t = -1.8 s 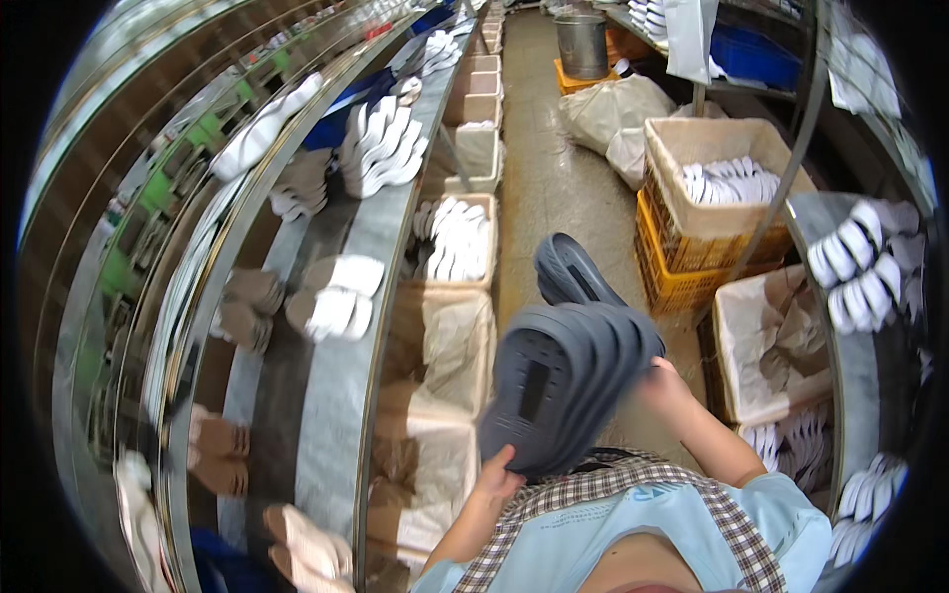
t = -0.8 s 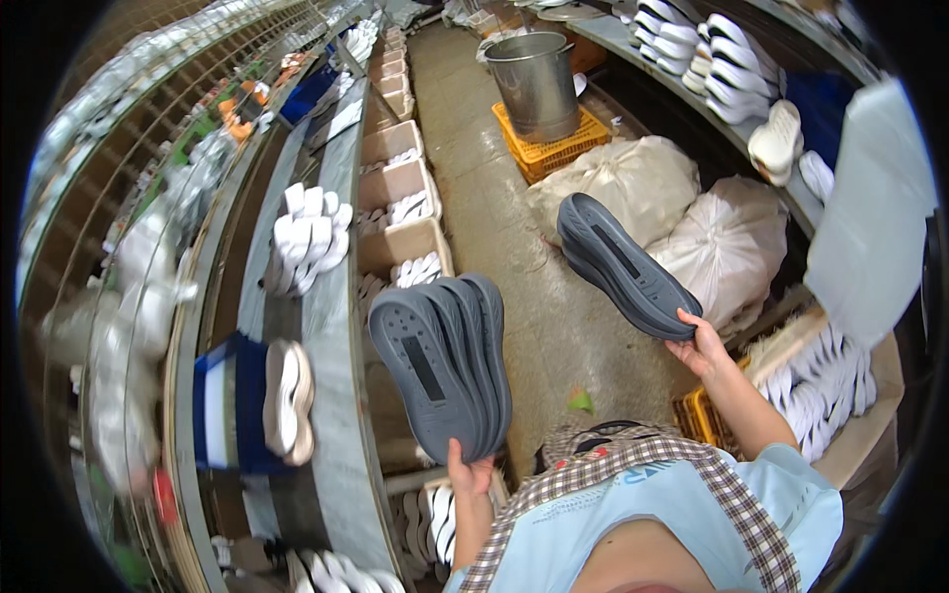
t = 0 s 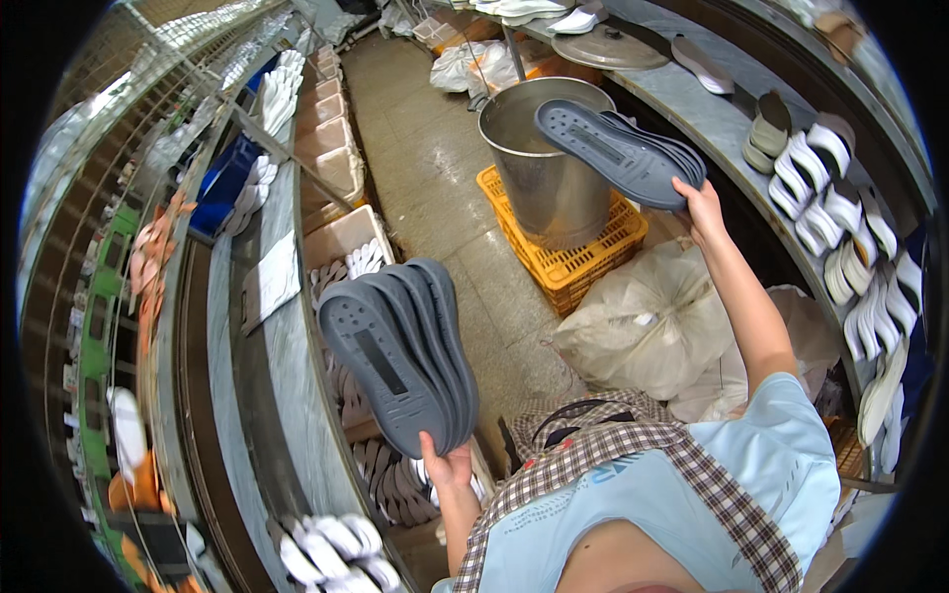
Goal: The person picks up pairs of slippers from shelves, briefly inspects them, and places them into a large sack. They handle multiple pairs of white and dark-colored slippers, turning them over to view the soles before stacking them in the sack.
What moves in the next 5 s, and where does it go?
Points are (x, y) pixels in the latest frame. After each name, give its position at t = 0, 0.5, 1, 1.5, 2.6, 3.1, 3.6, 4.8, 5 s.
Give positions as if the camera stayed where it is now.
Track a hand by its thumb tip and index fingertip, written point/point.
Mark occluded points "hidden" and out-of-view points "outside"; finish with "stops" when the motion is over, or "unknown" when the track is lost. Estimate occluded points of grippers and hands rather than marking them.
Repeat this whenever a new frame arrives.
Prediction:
stack of dark gray soles: (397, 356) (394, 208) (392, 193) (391, 198) (463, 89) (521, 89) (543, 123) (536, 115) (530, 94)
stack of dark gray soles: (620, 154) (572, 126) (554, 143) (557, 157) (554, 93) (634, 167) (648, 376) (606, 441) (614, 444)
left hand: (419, 434)/(431, 413) (378, 253)/(394, 252) (368, 228)/(382, 231) (368, 234)/(380, 236) (419, 110)/(430, 117) (484, 88)/(488, 93) (517, 102)/(519, 91) (499, 92)/(510, 87) (482, 75)/(494, 65)
right hand: (676, 175)/(678, 170) (600, 121)/(610, 110) (569, 134)/(567, 129) (573, 144)/(571, 140) (591, 104)/(582, 82) (653, 207)/(662, 219) (608, 421)/(602, 430) (567, 471)/(562, 471) (575, 476)/(571, 476)

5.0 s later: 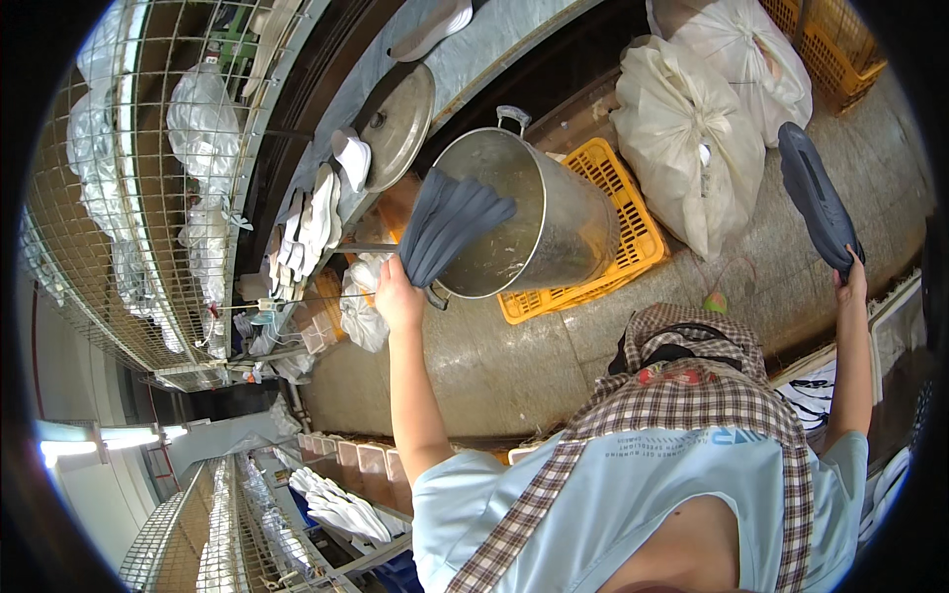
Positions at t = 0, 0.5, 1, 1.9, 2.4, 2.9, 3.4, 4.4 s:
stack of dark gray soles: (449, 222) (419, 233) (400, 188) hidden hidden hidden hidden hidden
stack of dark gray soles: (819, 199) (831, 218) (861, 214) hidden hidden hidden hidden hidden
left hand: (408, 279)/(398, 259) (396, 305)/(374, 281) (418, 253)/(419, 247) unknown
right hand: (847, 243)/(844, 248) (850, 269)/(848, 270) (877, 267)/(874, 276) unknown

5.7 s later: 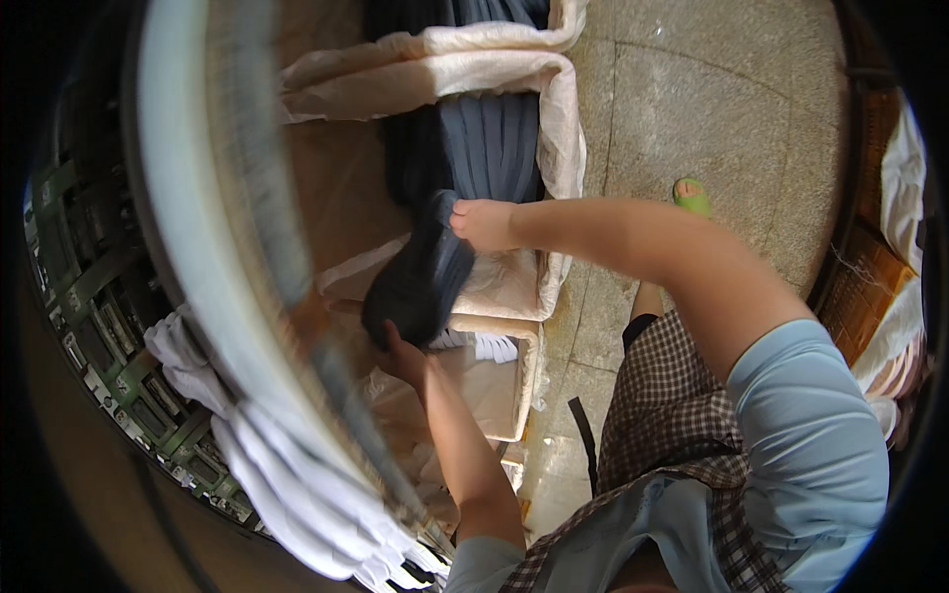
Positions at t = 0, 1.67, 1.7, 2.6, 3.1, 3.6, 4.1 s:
stack of dark gray soles: (408, 289) (481, 194) (480, 193) (492, 203) stops
stack of dark gray soles: (446, 255) (510, 151) (510, 151) (510, 151) (510, 151) hidden hidden
left hand: (382, 320)/(378, 324) (487, 195)/(445, 193) (487, 193)/(446, 192) (657, 355)/(647, 359) (586, 476)/(558, 457) (586, 479)/(565, 467) (596, 473)/(574, 462)
right hand: (492, 233)/(475, 230) (648, 305)/(644, 299) (653, 305)/(649, 299) (680, 280)/(694, 269) (397, 523)/(366, 493) (312, 556)/(291, 533) (181, 424)/(173, 408)

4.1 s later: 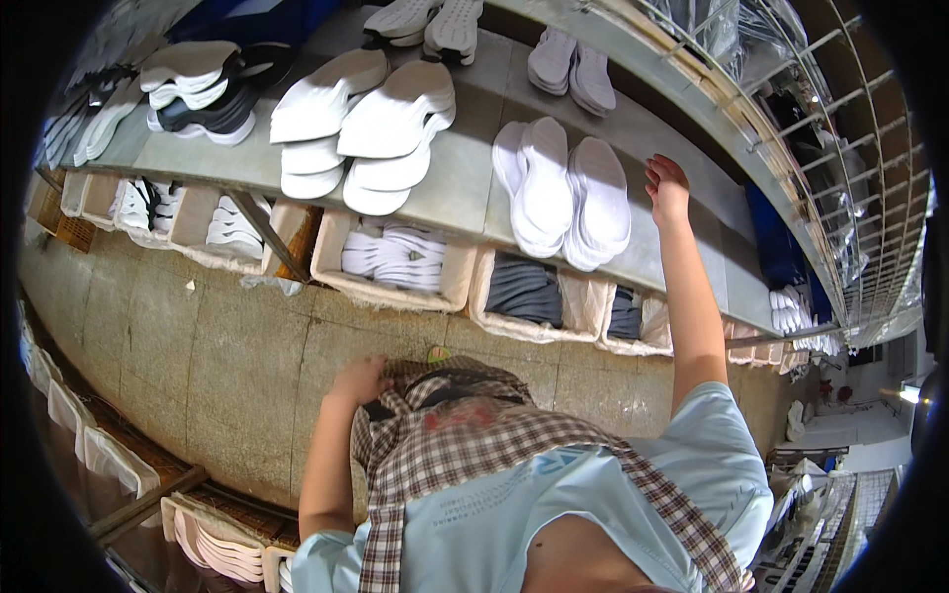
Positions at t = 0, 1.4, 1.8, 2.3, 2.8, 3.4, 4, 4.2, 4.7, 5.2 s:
stack of white soles: (592, 82) (480, 213) (192, 349) (211, 369) (236, 359) (253, 380) (262, 393) (262, 395) (261, 400) (304, 394)
left hand: (389, 383)/(382, 358) (374, 355)/(359, 302) (176, 355)/(178, 312) (202, 367)/(213, 331) (241, 381)/(221, 336) (231, 386)/(241, 340) (216, 436)/(227, 394) (218, 430)/(233, 392) (194, 431)/(227, 379) (265, 363)/(290, 324)
right hand: (655, 164)/(654, 156) (610, 275)/(582, 242) (311, 448)/(282, 348) (272, 414)/(247, 353) (290, 419)/(263, 355) (306, 353)/(272, 359) (348, 367)/(304, 335) (334, 392)/(306, 340) (380, 358)/(327, 365) (400, 354)/(404, 305)

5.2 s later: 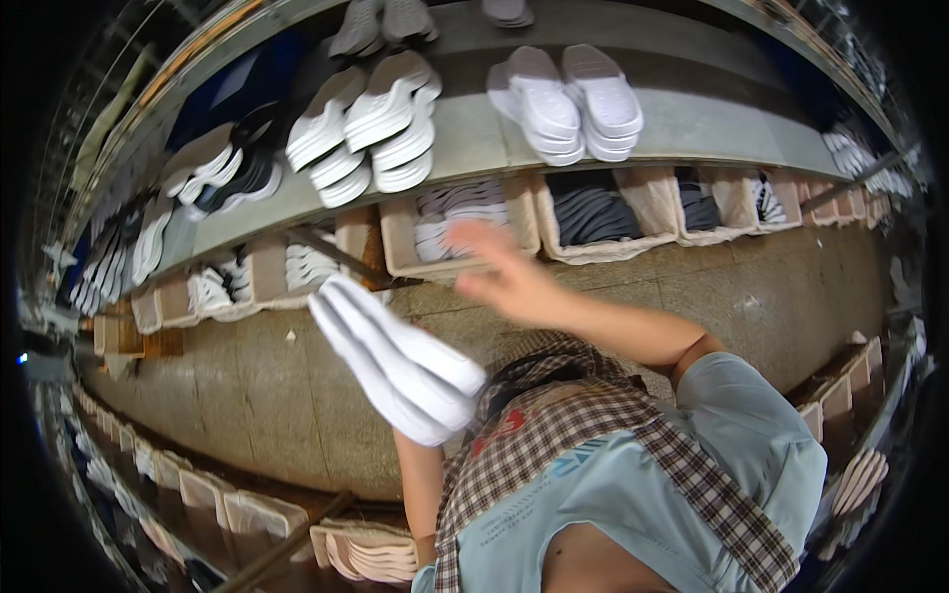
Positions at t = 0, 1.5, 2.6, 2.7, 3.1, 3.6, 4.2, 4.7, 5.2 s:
stack of white soles: (397, 360) (395, 373) (446, 185) (448, 172) (484, 144) (481, 163) (392, 217) hidden hidden
stack of white soles: (602, 101) (422, 350) (441, 157) (442, 151) (477, 134) (475, 153) (391, 207) hidden hidden
stack of white soles: (507, 12) (507, 12) (507, 12) (507, 12) (507, 12) (507, 12) (507, 12) (507, 12) (539, 17)
left hand: (349, 339)/(364, 302) (420, 368)/(394, 346) (456, 332)/(438, 342) (481, 354)/(464, 362) (532, 404)/(523, 412) (536, 367)/(533, 381) (484, 434)/(491, 442) (434, 421)/(414, 425) (470, 397)/(462, 401)
right hand: (460, 286)/(449, 244) (416, 362)/(407, 296) (440, 183)/(421, 156) (440, 170)/(422, 152) (458, 147)/(447, 133) (469, 169)/(458, 143) (441, 301)/(435, 300) (498, 66)/(495, 58) (522, 27)/(526, 26)

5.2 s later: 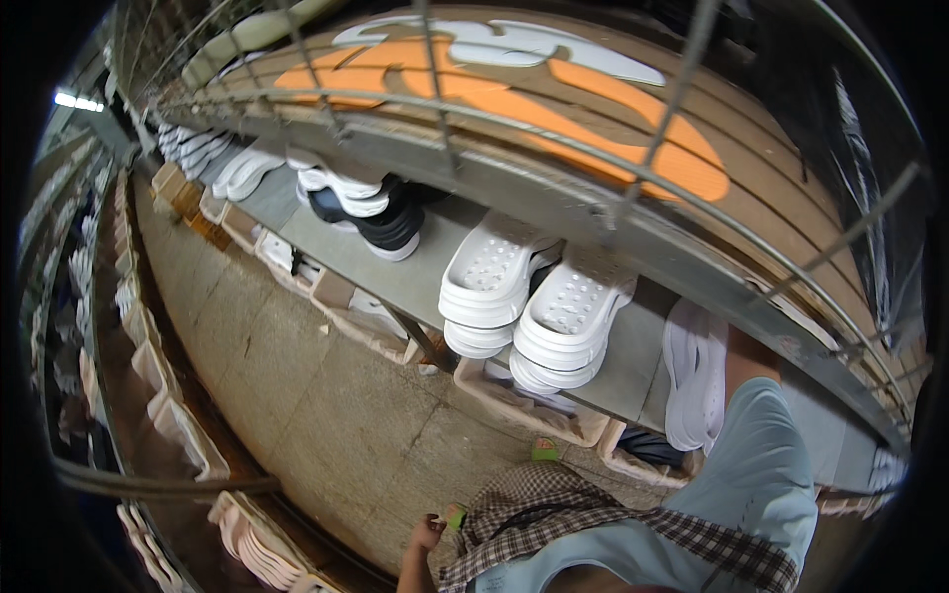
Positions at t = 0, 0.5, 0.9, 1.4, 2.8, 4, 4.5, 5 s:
stack of white soles: (745, 256) (766, 282) (437, 464) (305, 501) (335, 491) (359, 516) (376, 498) (370, 507)
stack of white soles: (694, 374) (694, 374) (694, 374) (694, 374) (694, 374) (694, 374) (699, 361) (724, 375)
left hand: (446, 522)/(436, 516) (436, 491)/(425, 476) (401, 474)/(413, 436) (302, 493)/(318, 449) (331, 497)/(317, 453) (326, 483)/(312, 441) (348, 466)/(368, 449) (357, 483)/(380, 468)
right hand: (719, 230)/(723, 229) (809, 341)/(801, 329) (549, 522)/(565, 449) (373, 548)/(361, 479) (399, 511)/(384, 485) (737, 353)/(754, 334) (710, 366)/(708, 371) (738, 421)/(733, 379)

